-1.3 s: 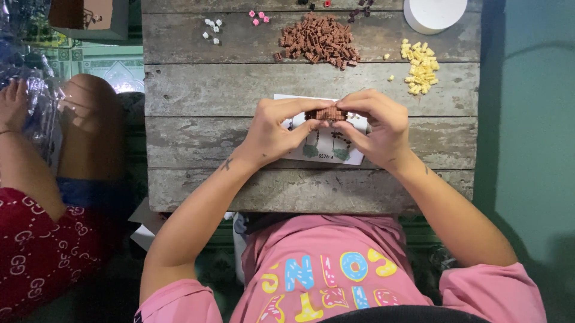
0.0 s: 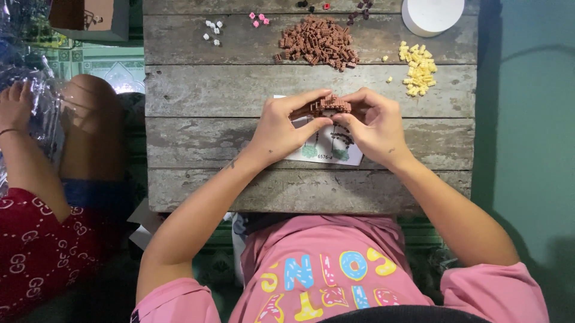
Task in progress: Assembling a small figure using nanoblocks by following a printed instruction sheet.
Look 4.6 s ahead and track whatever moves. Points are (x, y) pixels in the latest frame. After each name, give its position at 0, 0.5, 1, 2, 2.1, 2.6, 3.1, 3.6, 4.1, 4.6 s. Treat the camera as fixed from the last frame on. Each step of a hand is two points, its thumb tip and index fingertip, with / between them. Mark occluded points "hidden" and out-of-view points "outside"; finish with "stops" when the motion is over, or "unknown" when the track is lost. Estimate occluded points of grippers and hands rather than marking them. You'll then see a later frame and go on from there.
brown, white and yellow nanoblock figure: (331, 106) (332, 106) (328, 103) (265, 81) (266, 85) (263, 97) stops
left hand: (329, 120)/(330, 88) (325, 113)/(329, 86) (312, 98)/(315, 71) (258, 73)/(254, 76) (260, 82)/(256, 82) (257, 92)/(247, 98) (257, 85)/(238, 90) (268, 56)/(273, 54) (267, 88)/(266, 83) (305, 145)/(305, 145)
right hand: (334, 115)/(338, 99) (337, 109)/(339, 101) (344, 110)/(344, 81) (326, 135)/(325, 123) (325, 139)/(324, 127) (324, 137)/(324, 126) (326, 135)/(324, 123) (294, 52)/(289, 43) (299, 80)/(301, 75) (330, 140)/(323, 135)

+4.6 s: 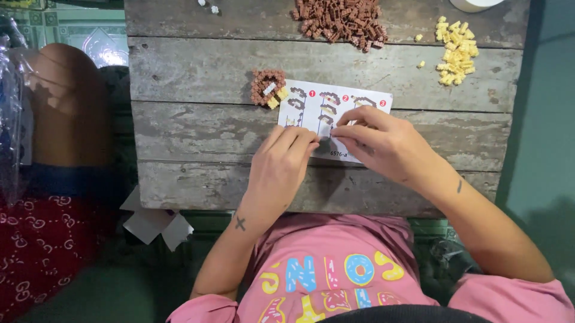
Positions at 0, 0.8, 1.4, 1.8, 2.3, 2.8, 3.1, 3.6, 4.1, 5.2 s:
left hand: (316, 142)/(317, 141) (309, 142)/(309, 139) (309, 142)/(309, 138) (306, 145)/(310, 138) (309, 145)/(308, 139) (310, 143)/(311, 140) (311, 144)/(309, 140) (312, 144)/(311, 141) (310, 144)/(311, 142) (303, 147)/(309, 141)
right hand: (345, 137)/(337, 131) (329, 139)/(324, 137) (324, 142)/(322, 139) (327, 134)/(324, 133) (334, 23)/(342, 46) (344, 145)/(342, 142) (337, 148)/(334, 146) (326, 149)/(325, 150) (326, 148)/(326, 149) (210, 16)/(217, 6)

